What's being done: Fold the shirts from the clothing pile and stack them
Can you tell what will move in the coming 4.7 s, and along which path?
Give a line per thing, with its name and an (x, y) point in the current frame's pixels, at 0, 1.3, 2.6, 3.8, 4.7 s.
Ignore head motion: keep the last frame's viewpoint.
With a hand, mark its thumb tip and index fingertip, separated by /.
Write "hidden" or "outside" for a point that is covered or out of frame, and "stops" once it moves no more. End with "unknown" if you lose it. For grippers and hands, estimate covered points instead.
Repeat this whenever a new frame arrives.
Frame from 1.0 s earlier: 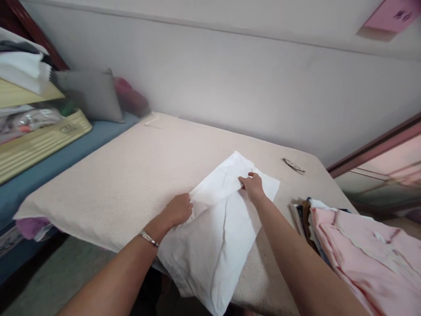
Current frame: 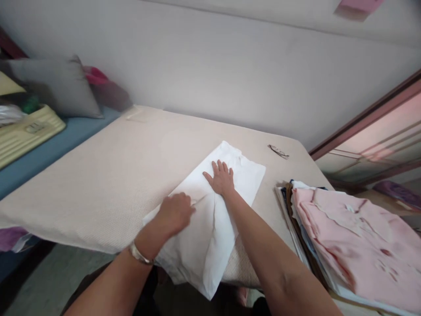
white shirt: (209, 211) (204, 208) (207, 208) (185, 187) (189, 188)
left hand: (191, 209)/(187, 204) (164, 209)/(159, 211) (155, 209)/(159, 208) (196, 192)/(189, 190) (204, 203)/(209, 207)
right hand: (205, 173)/(214, 162) (194, 307)/(189, 257) (196, 310)/(192, 267) (240, 190)/(242, 186) (226, 197)/(217, 190)

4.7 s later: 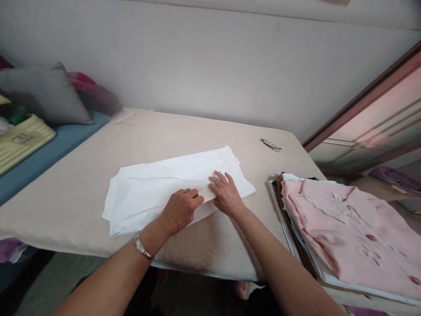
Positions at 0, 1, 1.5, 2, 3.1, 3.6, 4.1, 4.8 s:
white shirt: (179, 188) (181, 189) (187, 189) (188, 186) (189, 187) (193, 187) (197, 186) (189, 186)
left hand: (193, 202)/(199, 205) (155, 214)/(151, 212) (140, 224)/(142, 218) (140, 216)/(136, 212) (121, 221)/(114, 222) (119, 230)/(126, 227) (130, 209)/(127, 211) (131, 213)/(131, 215)
right hand: (217, 193)/(208, 188) (241, 186)/(237, 185) (240, 190)/(237, 188) (241, 187)/(243, 188) (240, 185)/(241, 183) (241, 184)/(240, 178) (242, 180)/(246, 171) (247, 179)/(248, 174)

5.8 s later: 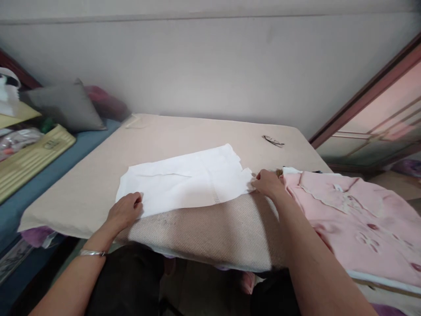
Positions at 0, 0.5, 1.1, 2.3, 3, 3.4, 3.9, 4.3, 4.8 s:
white shirt: (185, 181) (186, 180) (186, 180) (183, 182) (175, 184) (180, 188) (176, 186) (166, 186) (168, 188)
left hand: (139, 204)/(138, 205) (138, 203)/(138, 204) (182, 180)/(178, 183) (201, 184)/(195, 170) (214, 175)/(210, 164) (223, 172)/(220, 162) (217, 168)/(218, 164) (195, 155)/(192, 160) (192, 154)/(194, 160)
right hand: (256, 183)/(256, 180) (252, 173)/(252, 173) (250, 176)/(253, 174) (218, 183)/(223, 171) (235, 162)/(245, 161) (227, 163)/(234, 164) (218, 159)/(214, 152) (192, 179)/(188, 173) (196, 169)/(198, 159)

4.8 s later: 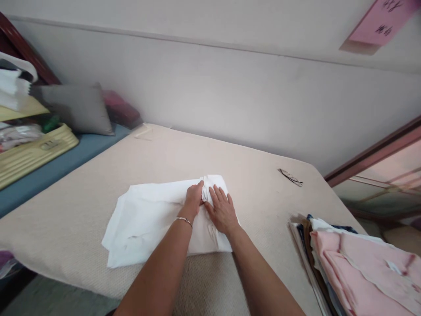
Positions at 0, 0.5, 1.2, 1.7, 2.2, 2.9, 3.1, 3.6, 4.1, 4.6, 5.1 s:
white shirt: (171, 220) (174, 219) (174, 217) (162, 216) (197, 302) (225, 229) (226, 227) (217, 253) (216, 248) (213, 285) (209, 281)
left hand: (204, 182)/(205, 188) (156, 184)/(155, 183) (133, 189)/(127, 188) (132, 191)/(129, 190) unknown
right hand: (207, 201)/(210, 188) (204, 204)/(206, 191) (127, 269)/(131, 240) (138, 250)/(141, 244) outside (259, 231)/(245, 235) (259, 235)/(250, 226) outside outside/(234, 309) outside (224, 295)/(210, 284)

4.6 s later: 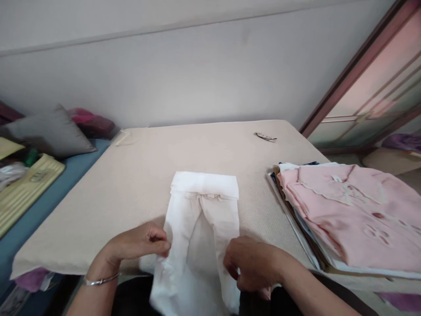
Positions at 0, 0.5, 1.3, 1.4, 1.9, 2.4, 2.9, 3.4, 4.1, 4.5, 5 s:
white shirt: (201, 233) (200, 233) (202, 227) (203, 227) (204, 223) (205, 215) (204, 217) (199, 218) (197, 214) (198, 214) (200, 219)
left hand: (170, 245)/(166, 257) (191, 226)/(185, 232) (190, 203)/(191, 206) (188, 207)/(193, 207) (191, 206)/(194, 185) (193, 207)/(192, 192) (204, 210)/(201, 217) (188, 210)/(188, 209) (204, 242)/(211, 245) (203, 239)/(214, 241) unknown
right hand: (251, 285)/(245, 288) (209, 236)/(199, 233) (221, 203)/(208, 186) (218, 200)/(204, 186) (215, 163)/(212, 163) (190, 185)/(193, 172) (206, 172)/(208, 166) (220, 215)/(220, 198) (242, 313)/(232, 303) (230, 306)/(224, 282) outside

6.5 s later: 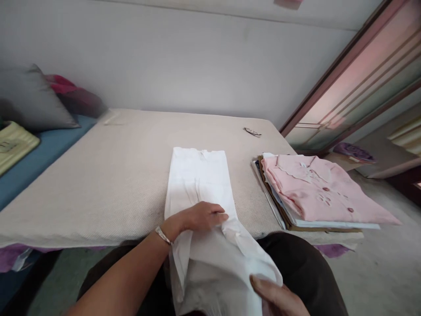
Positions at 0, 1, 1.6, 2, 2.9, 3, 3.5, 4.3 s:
white shirt: (204, 215) (200, 176) stops
left hand: (226, 215)/(224, 218) (183, 162)/(182, 164) (181, 163)/(178, 168) unknown
right hand: (252, 273)/(233, 255) (223, 168)/(226, 169) (222, 164)/(221, 167) (223, 167)/(223, 169) (207, 179)/(216, 166) (207, 179)/(216, 166) (213, 182)/(216, 172) (214, 183)/(215, 172)

